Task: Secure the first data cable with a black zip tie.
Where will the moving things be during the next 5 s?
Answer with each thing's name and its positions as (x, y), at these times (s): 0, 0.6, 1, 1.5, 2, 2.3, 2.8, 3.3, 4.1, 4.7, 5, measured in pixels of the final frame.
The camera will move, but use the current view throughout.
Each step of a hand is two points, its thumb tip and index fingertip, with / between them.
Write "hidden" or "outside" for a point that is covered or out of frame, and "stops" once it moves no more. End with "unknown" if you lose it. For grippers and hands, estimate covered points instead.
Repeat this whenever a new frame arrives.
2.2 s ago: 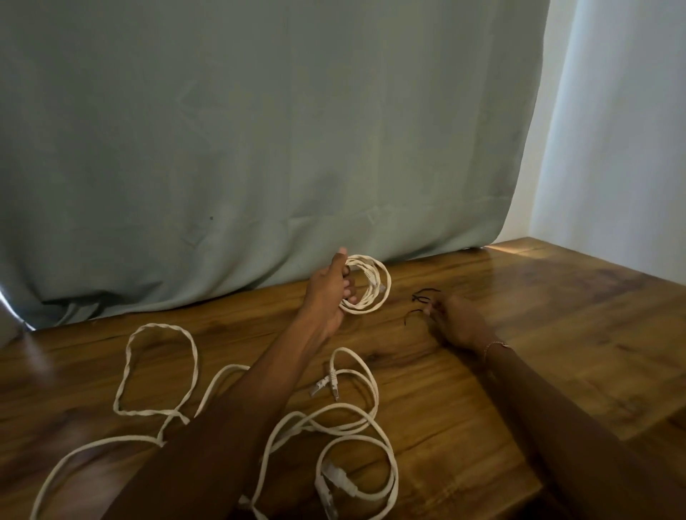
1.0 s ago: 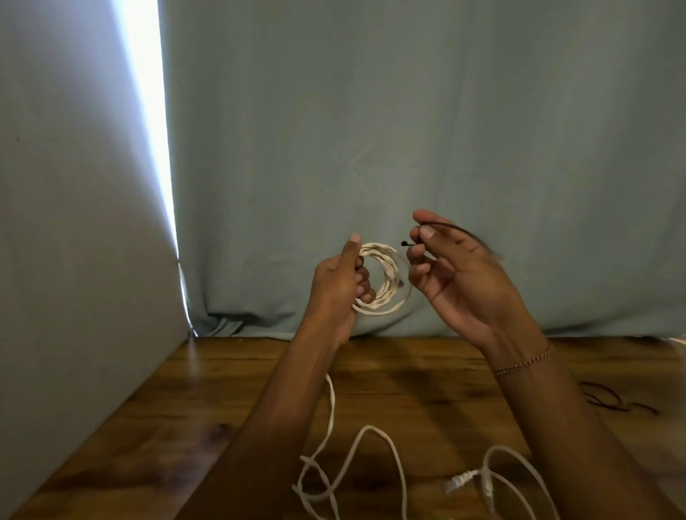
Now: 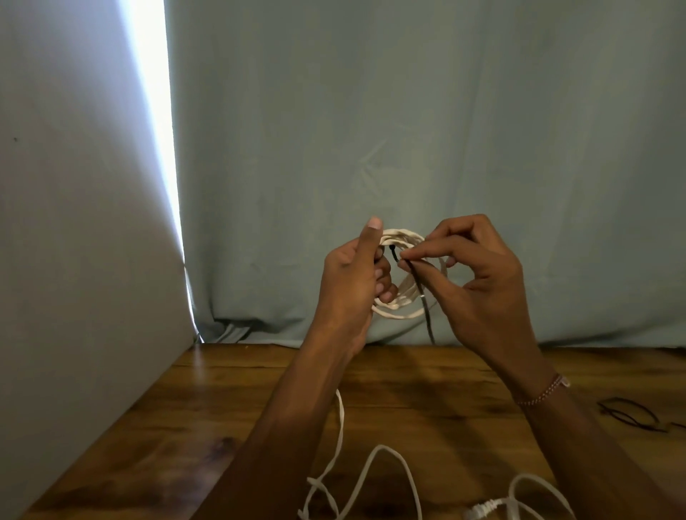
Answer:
coiled white data cable: (406, 273) (415, 288) (412, 296) (411, 303) (417, 305) (420, 306) (424, 308) (423, 305) (425, 309) stops
black zip tie: (417, 280) (408, 293) (399, 290) (403, 255) (416, 260) (416, 261) (426, 262) stops
left hand: (377, 222)/(387, 260) (394, 245)/(406, 276) (396, 252)/(415, 252) (393, 264)/(406, 263) (401, 256)/(414, 257) (400, 254)/(411, 251) (412, 253)/(425, 253) (410, 253)/(423, 251) (412, 254)/(423, 253) (415, 252)/(428, 252) (419, 253)/(435, 253)
right hand: (410, 264)/(410, 248) (424, 264)/(421, 249) (407, 272)/(403, 255) (403, 265)/(404, 249) (423, 254)/(419, 231) (422, 260)/(419, 233) (444, 254)/(440, 237) (448, 251)/(449, 237) (449, 254)/(449, 240) (449, 256)/(447, 241) (441, 253)/(435, 239)

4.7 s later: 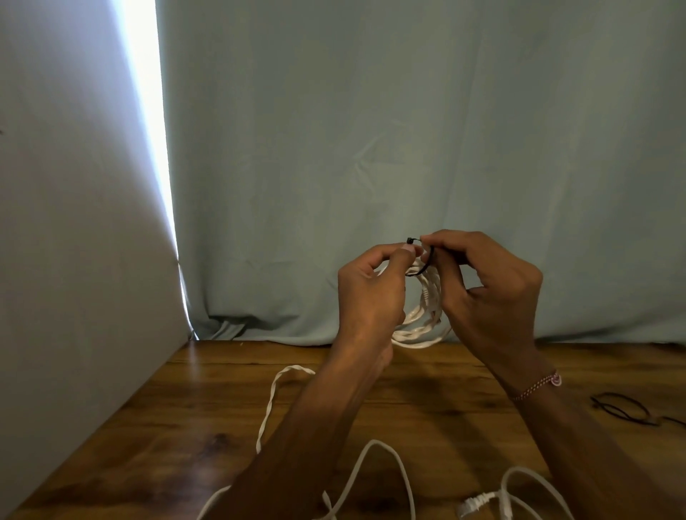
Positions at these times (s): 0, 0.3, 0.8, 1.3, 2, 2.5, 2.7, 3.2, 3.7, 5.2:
coiled white data cable: (417, 303) (420, 306) (423, 309) (434, 315) (435, 321) (432, 322) (430, 321) (429, 319) (434, 311) (430, 304)
black zip tie: (422, 257) (422, 258) (425, 259) (442, 265) (444, 260) (440, 263) (435, 265) (440, 270) (442, 260) (441, 255)
left hand: (408, 246)/(421, 246) (412, 247)/(428, 246) (413, 249)/(427, 250) (431, 254)/(445, 257) (428, 266)/(451, 279) (423, 267)/(431, 287) (418, 268)/(421, 289) (416, 252)/(422, 283) (429, 259)/(436, 293) (420, 254)/(422, 282)
right hand: (441, 249)/(439, 234) (433, 246)/(427, 232) (436, 245)/(422, 230) (448, 235)/(429, 248) (475, 217)/(467, 220) (447, 227)/(449, 221) (433, 249)/(430, 251) (447, 237)/(456, 250) (450, 232)/(449, 245) (453, 237)/(437, 258)

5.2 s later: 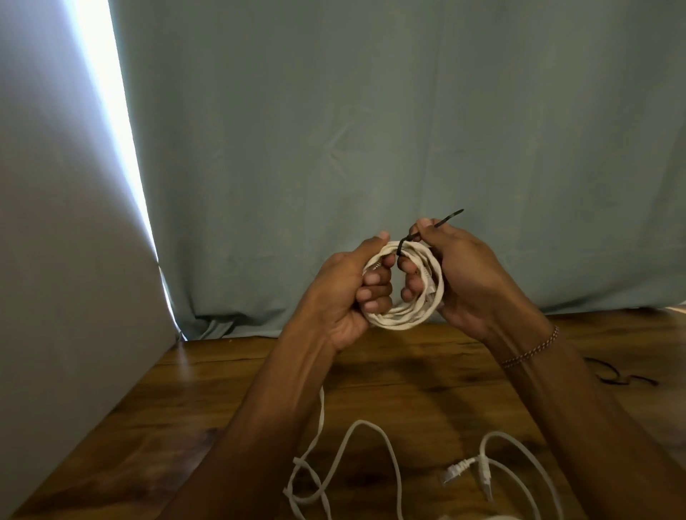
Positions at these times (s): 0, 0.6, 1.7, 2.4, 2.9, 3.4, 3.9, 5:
coiled white data cable: (402, 285) (399, 297) (407, 290) (419, 301) (424, 308) (433, 305) (428, 312) (415, 296)
black zip tie: (409, 237) (408, 247) (414, 239) (426, 248) (418, 254) (432, 253) (430, 260) (417, 238)
left hand: (390, 238)/(392, 264) (402, 242)/(377, 285) (402, 237)/(403, 271) (415, 243)/(417, 263) (409, 244)/(412, 268) (417, 242)/(425, 255) (425, 253)/(431, 261) (407, 250)/(407, 254)
right hand: (421, 219)/(406, 240) (407, 229)/(394, 247) (424, 203)/(418, 230) (424, 209)/(434, 227) (410, 216)/(423, 231) (430, 210)/(442, 227) (420, 216)/(434, 241) (414, 207)/(414, 226)

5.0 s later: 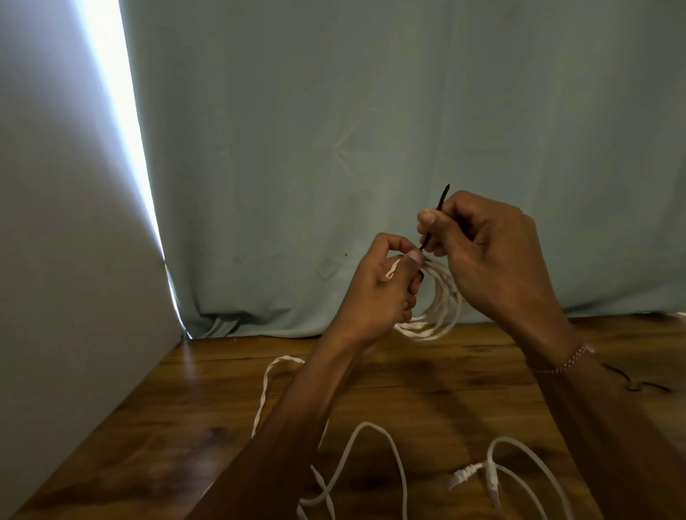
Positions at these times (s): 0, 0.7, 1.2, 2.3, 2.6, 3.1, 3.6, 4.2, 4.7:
coiled white data cable: (423, 298) (381, 276) (378, 275) (396, 282) (399, 284) (402, 288) (386, 277) (389, 279) (389, 282)
black zip tie: (427, 239) (372, 243) (376, 253) (402, 246) (404, 229) (412, 231) (392, 227) (394, 229) (398, 233)
left hand: (415, 251)/(416, 255) (358, 229)/(365, 244) (369, 229)/(368, 240) (398, 245)/(398, 245) (394, 248)/(396, 247) (400, 253)/(401, 250) (385, 241)/(394, 239) (384, 242)/(398, 236) (389, 244)/(403, 242)
right hand: (425, 208)/(424, 227) (374, 268)/(371, 256) (375, 273)/(370, 257) (395, 258)/(402, 232) (398, 253)/(396, 227) (411, 229)/(434, 203) (416, 223)/(412, 208) (414, 223)/(416, 212) (417, 239)/(417, 231)

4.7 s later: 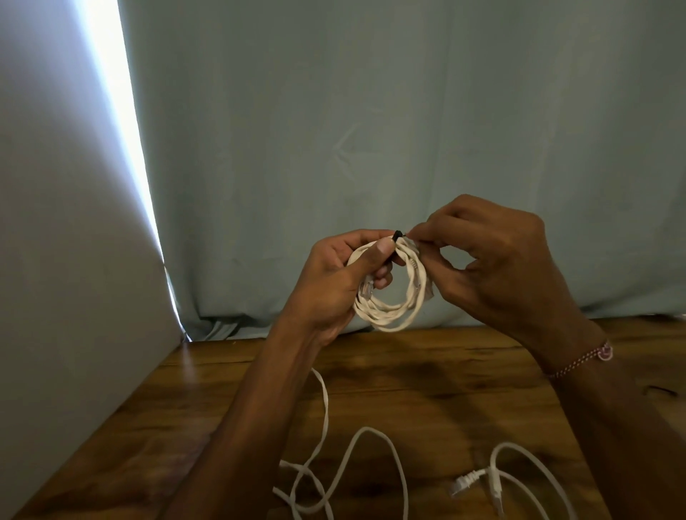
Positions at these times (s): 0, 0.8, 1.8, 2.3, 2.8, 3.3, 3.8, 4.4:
coiled white data cable: (389, 285) (396, 284) (410, 286) (411, 277) (409, 278) (407, 283) (403, 285) (402, 291)
black zip tie: (398, 235) (406, 238) (430, 248) (429, 241) (427, 240) (424, 243) (421, 243) (419, 249)
left hand: (389, 246)/(402, 244) (393, 245)/(401, 242) (418, 255)/(421, 239) (417, 243)/(420, 228) (416, 245)/(417, 230) (415, 255)/(418, 237) (409, 252)/(415, 236) (408, 259)/(414, 244)
right hand: (417, 241)/(417, 233) (430, 258)/(415, 248) (431, 254)/(439, 254) (429, 244)/(435, 245) (426, 245)/(430, 245) (420, 245)/(429, 244) (431, 247)/(427, 248) (419, 256)/(425, 241)

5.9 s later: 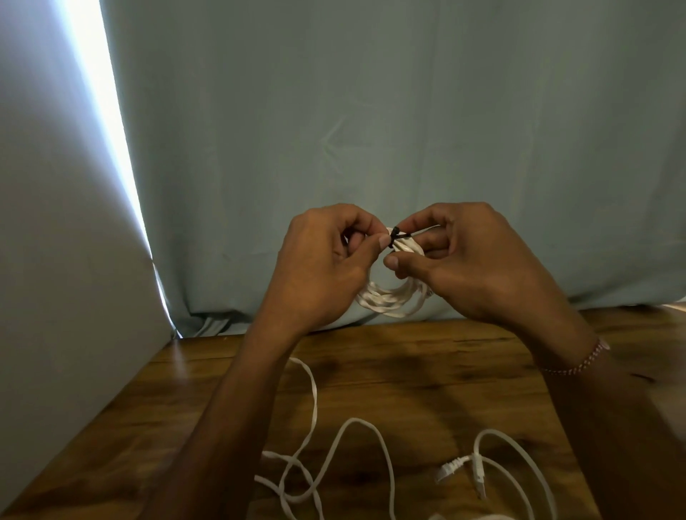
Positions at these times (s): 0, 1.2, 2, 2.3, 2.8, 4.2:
coiled white data cable: (389, 276) (388, 256) (383, 267) (382, 267) (383, 260) (377, 263)
black zip tie: (394, 235) (385, 219) (386, 228) (385, 229) (381, 226) (366, 226)
left hand: (385, 235)/(384, 236) (372, 223)/(369, 228) (370, 229)/(381, 245) (372, 234)/(382, 249) (376, 233)/(373, 255) (364, 256)/(339, 233)
right hand: (385, 259)/(393, 228) (385, 231)/(388, 206) (378, 248)/(390, 220) (380, 252)/(390, 212) (384, 241)/(398, 201) (391, 246)/(400, 229)

